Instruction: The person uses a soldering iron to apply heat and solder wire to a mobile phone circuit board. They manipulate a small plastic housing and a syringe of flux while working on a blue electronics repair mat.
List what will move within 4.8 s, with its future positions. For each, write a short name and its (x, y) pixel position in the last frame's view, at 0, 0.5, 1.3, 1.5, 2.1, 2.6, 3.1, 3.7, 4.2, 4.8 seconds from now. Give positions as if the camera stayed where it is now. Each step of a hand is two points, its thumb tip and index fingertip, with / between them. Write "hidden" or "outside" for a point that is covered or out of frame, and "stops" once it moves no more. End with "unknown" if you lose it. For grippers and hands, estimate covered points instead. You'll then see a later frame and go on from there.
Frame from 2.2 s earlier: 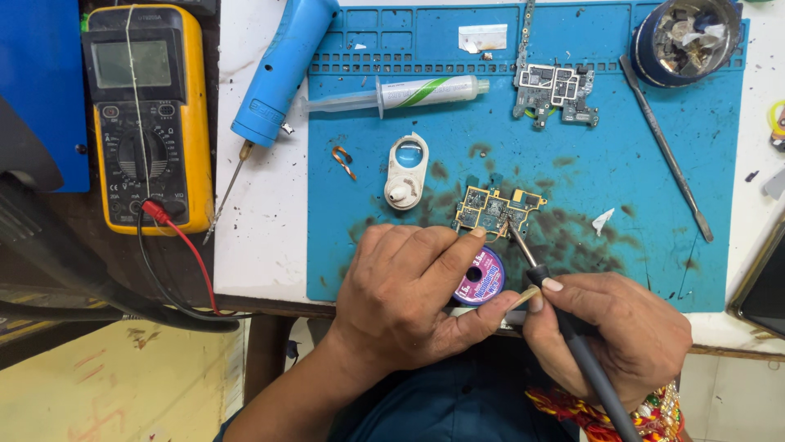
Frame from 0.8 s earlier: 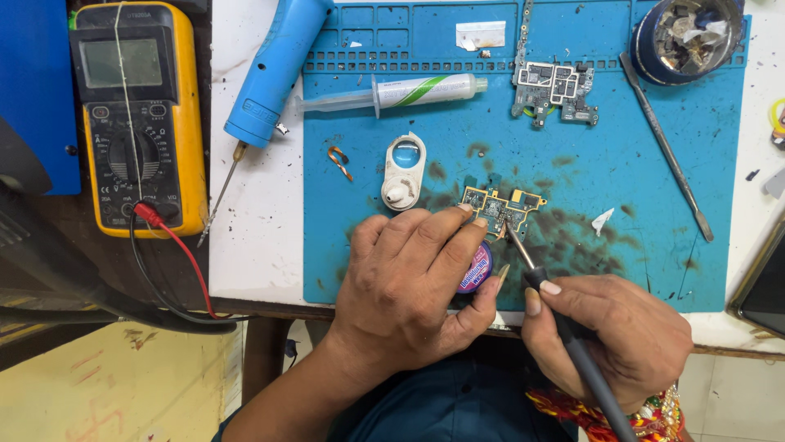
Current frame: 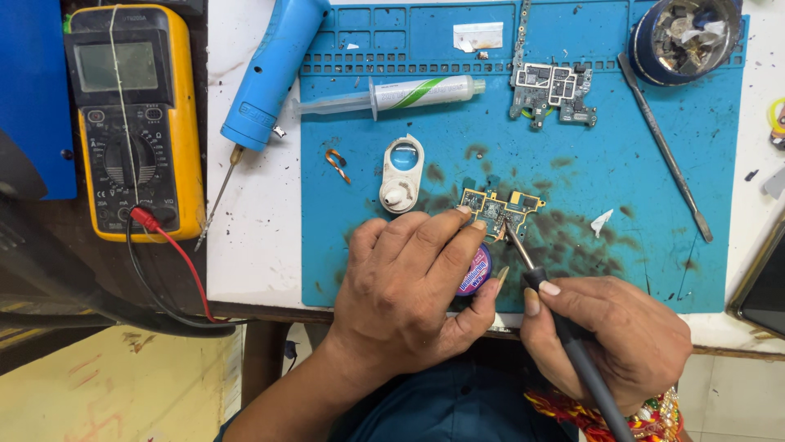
purple desoldering wick spool: (466, 268) (466, 269) (467, 267) (469, 273) (476, 276) (482, 277) stops
left hand: (492, 283)/(477, 225) (492, 283)/(477, 225) (492, 285)/(480, 222) (495, 291)/(485, 206) (506, 309)/(479, 220) (507, 300)/(478, 231) (505, 298)/(480, 222) stops

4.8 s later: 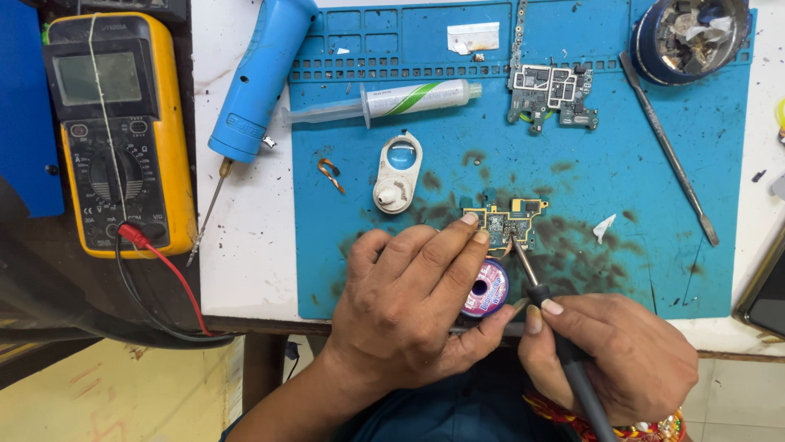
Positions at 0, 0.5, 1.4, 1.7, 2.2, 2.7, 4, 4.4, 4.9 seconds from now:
black-handled soldering iron: (564, 341) (589, 350) (592, 350) (583, 340) (578, 336) (574, 336) (581, 345) (605, 352) (589, 361)
purple desoldering wick spool: (481, 287) (471, 285) (430, 234) (430, 234) (430, 234) (430, 234) (430, 234) (425, 241) (450, 282)
left hand: (504, 311)/(478, 233) (505, 308)/(472, 235) (453, 282)/(477, 231) (464, 285)/(475, 253) (464, 282)/(471, 262) (463, 283)/(474, 259) (465, 280)/(474, 258) (466, 271)/(431, 209) (474, 295)/(471, 264)
right hand: (530, 302)/(556, 297) (560, 308)/(590, 306) (559, 312)/(583, 306) (550, 307)/(572, 297) (549, 305)/(570, 295) (548, 305)/(567, 293) (553, 308)/(578, 303) (577, 306)/(605, 304) (562, 316)/(589, 316)

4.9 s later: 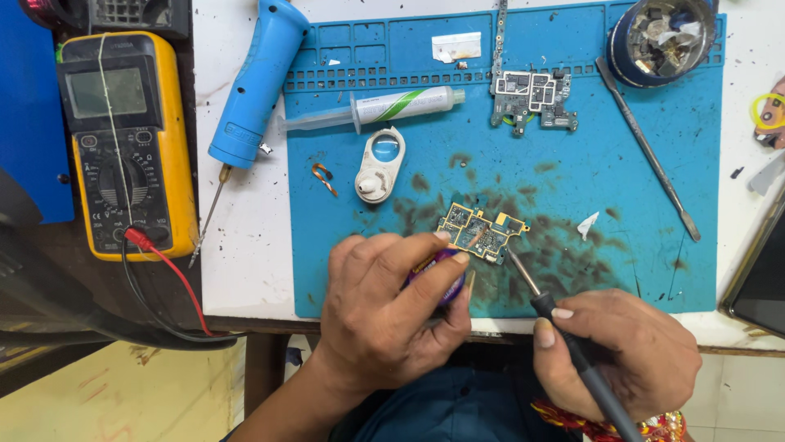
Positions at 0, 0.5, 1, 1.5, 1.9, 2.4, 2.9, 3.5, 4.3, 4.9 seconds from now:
black-handled soldering iron: (574, 350) (551, 339) (545, 336) (544, 336) stops
purple desoldering wick spool: (439, 275) (445, 285) stops
left hand: (461, 286)/(457, 256) (464, 291)/(464, 262) (465, 294)/(460, 264) stops
right hand: (548, 307)/(573, 306) (524, 306)/(548, 302) (518, 307)/(539, 300) (513, 305)/(535, 299) (513, 305)/(531, 300) (514, 305)/(533, 299) (514, 308)/(532, 303) stops

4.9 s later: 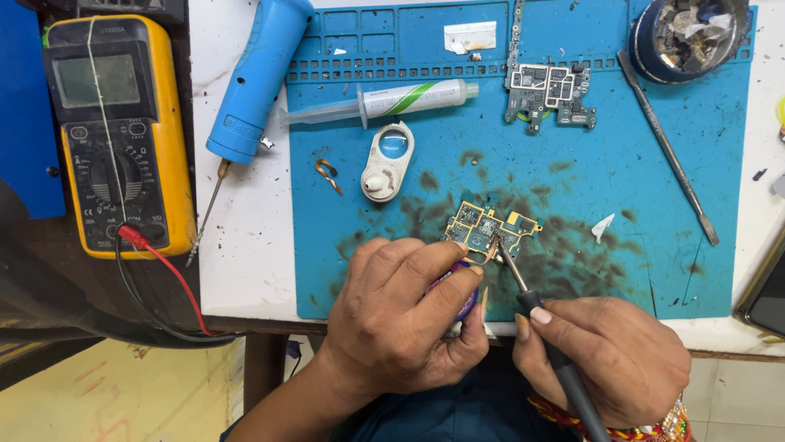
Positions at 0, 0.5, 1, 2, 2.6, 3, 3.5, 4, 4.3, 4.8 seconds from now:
left hand: (476, 304)/(474, 271) (477, 304)/(473, 272) (480, 310)/(477, 274) (479, 304)/(468, 268) (480, 305)/(471, 272) (487, 316)/(480, 276) (484, 316)/(477, 286) (482, 315)/(475, 284) stops
right hand: (520, 313)/(543, 308) (524, 312)/(550, 310) (534, 318)/(558, 314) (523, 313)/(546, 307) (520, 309)/(540, 305) stops

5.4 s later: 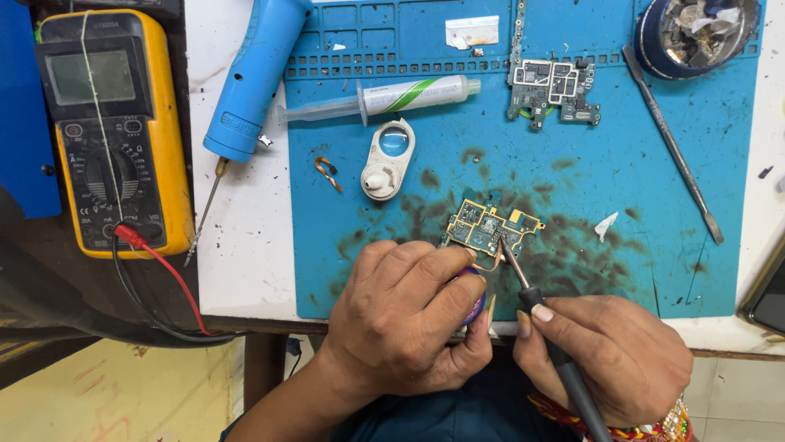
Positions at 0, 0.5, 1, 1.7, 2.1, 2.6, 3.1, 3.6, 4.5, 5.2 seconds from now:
black-handled soldering iron: (553, 343) (552, 346) (554, 343) (557, 347) (560, 349) (561, 349) (559, 347) (577, 347) (577, 340) (553, 339)
purple desoldering wick spool: (462, 297) (463, 297) (456, 277) (456, 283) (456, 287) (459, 290) (462, 294) (455, 280) (455, 287) (453, 288)
gold-edged phone circuit board: (492, 230) (492, 230) (492, 229) (503, 235) (504, 234) (510, 237) (501, 238) (499, 240) (498, 227) (488, 228)
small white plastic housing with lens: (388, 160) (388, 160) (388, 160) (377, 144) stops
left hand: (485, 312)/(477, 279) (486, 310)/(478, 278) (476, 294)/(472, 262) (465, 276)/(488, 184) (483, 284)/(485, 226) (479, 270)/(504, 202) (491, 284)/(485, 233) (485, 286)/(477, 222) (478, 294)/(473, 241) (480, 294)/(470, 241)
right hand: (522, 313)/(546, 305) (522, 314)/(542, 309) (523, 313)/(545, 306) (523, 308)/(546, 306) (527, 313)/(549, 310) (529, 309)/(550, 308) (527, 313)/(548, 309) (545, 312)/(576, 310) (549, 310)/(583, 293) (526, 311)/(548, 299)

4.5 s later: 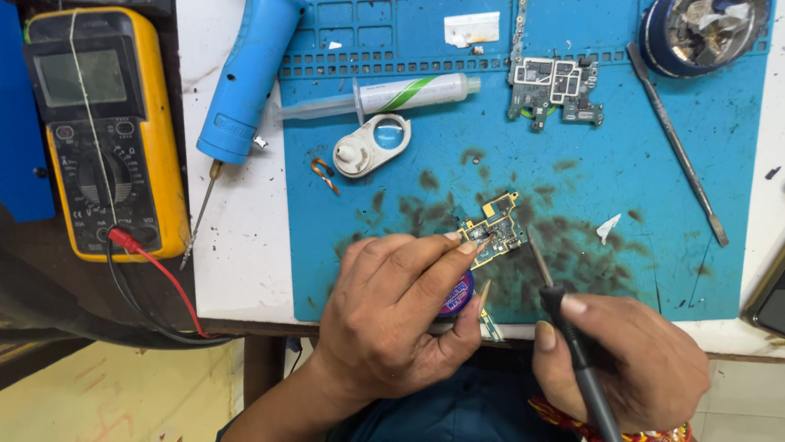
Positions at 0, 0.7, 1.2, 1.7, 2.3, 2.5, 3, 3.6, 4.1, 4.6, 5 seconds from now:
black-handled soldering iron: (574, 343) (550, 343) stops
right hand: (546, 312)/(579, 295) (522, 314)/(544, 303) (517, 314)/(542, 303) (520, 313)/(538, 299) (519, 310)/(537, 300) (520, 311)/(538, 301) (520, 313)/(537, 302) (519, 315)/(538, 301) (519, 312)/(537, 298) (521, 312)/(539, 302) (519, 316)/(536, 306)

